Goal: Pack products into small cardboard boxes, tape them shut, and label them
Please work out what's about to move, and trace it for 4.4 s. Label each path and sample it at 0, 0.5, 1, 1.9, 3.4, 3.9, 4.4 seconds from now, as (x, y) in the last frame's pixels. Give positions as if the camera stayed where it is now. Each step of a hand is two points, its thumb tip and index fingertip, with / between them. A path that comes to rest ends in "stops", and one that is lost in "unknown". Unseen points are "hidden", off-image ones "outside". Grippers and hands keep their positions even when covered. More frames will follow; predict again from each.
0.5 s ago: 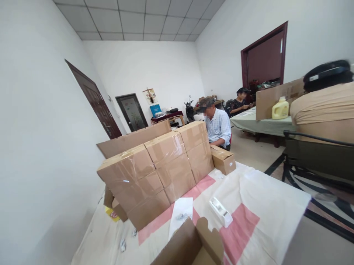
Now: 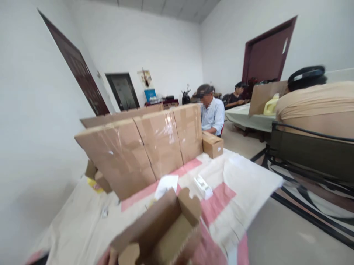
small cardboard box: hidden (165, 249) (162, 249) (160, 257) (155, 243) (157, 246) (155, 249)
blue and yellow snack bag: hidden hidden (174, 238) (165, 249) hidden hidden hidden

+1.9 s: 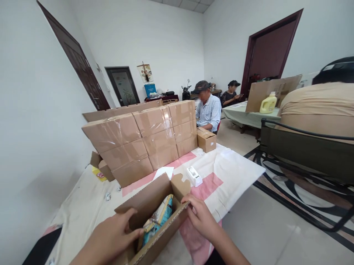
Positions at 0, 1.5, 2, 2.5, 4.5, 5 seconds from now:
small cardboard box: (152, 221) (149, 212) (150, 214) (148, 214) (149, 206) (148, 209)
right hand: (188, 207)/(181, 205) (176, 201)/(174, 174) (172, 194)/(172, 175) (175, 189)/(167, 190) (172, 204)/(172, 181) (167, 212)/(171, 181)

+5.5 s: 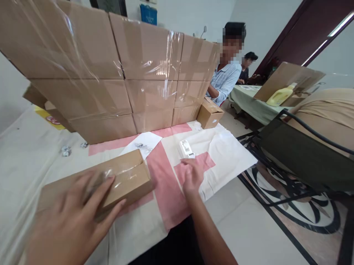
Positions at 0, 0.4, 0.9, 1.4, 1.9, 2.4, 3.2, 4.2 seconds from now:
small cardboard box: (97, 190) (89, 196) stops
left hand: (115, 203)/(113, 176) (191, 194)/(199, 175) (192, 157)/(191, 143) (189, 158)/(184, 140) (190, 156)/(183, 140) (188, 156)/(184, 140) stops
right hand: (187, 168)/(182, 162) (198, 150)/(193, 151) (196, 149)/(191, 150) (191, 149)/(188, 154) (191, 152)/(195, 160) stops

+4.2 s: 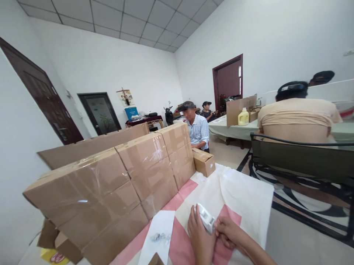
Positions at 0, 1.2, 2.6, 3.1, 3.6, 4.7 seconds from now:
small cardboard box: (157, 261) (157, 261) hidden outside outside outside
strip of clear tape: hidden (217, 232) hidden outside outside outside
left hand: (208, 223)/(196, 206) (207, 227)/(209, 220) unknown

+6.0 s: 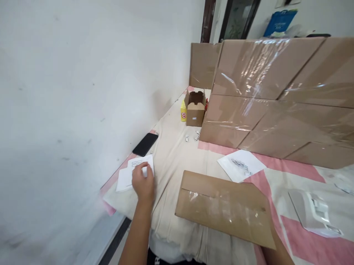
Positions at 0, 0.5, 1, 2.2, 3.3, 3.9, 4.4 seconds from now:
small cardboard box: hidden (227, 210) (220, 208) (220, 208) (220, 208) (220, 208) (212, 210)
white label sheet: (141, 165) (135, 167) (137, 199) outside (142, 193) (141, 163) (141, 163)
small white label sticker: hidden hidden hidden hidden outside (167, 263) outside
left hand: (149, 168)/(149, 165) (136, 171)/(124, 164) (126, 224)/(128, 206) outside outside (155, 264)/(155, 244) (193, 207)/(188, 186)

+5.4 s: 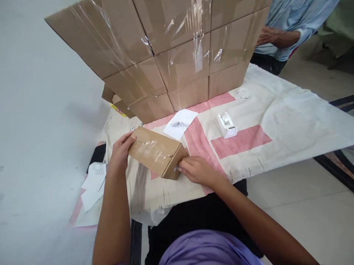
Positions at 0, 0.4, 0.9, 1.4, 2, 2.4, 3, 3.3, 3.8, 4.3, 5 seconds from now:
right hand: (179, 168)/(183, 171) (180, 164)/(188, 164) (185, 164)/(183, 166) (187, 162)/(186, 165) (182, 163)/(184, 163) (182, 163)/(183, 163) (183, 164)/(185, 162) (183, 164)/(185, 162) (183, 164)/(185, 162) (184, 162)/(184, 163) (185, 161)/(186, 163)

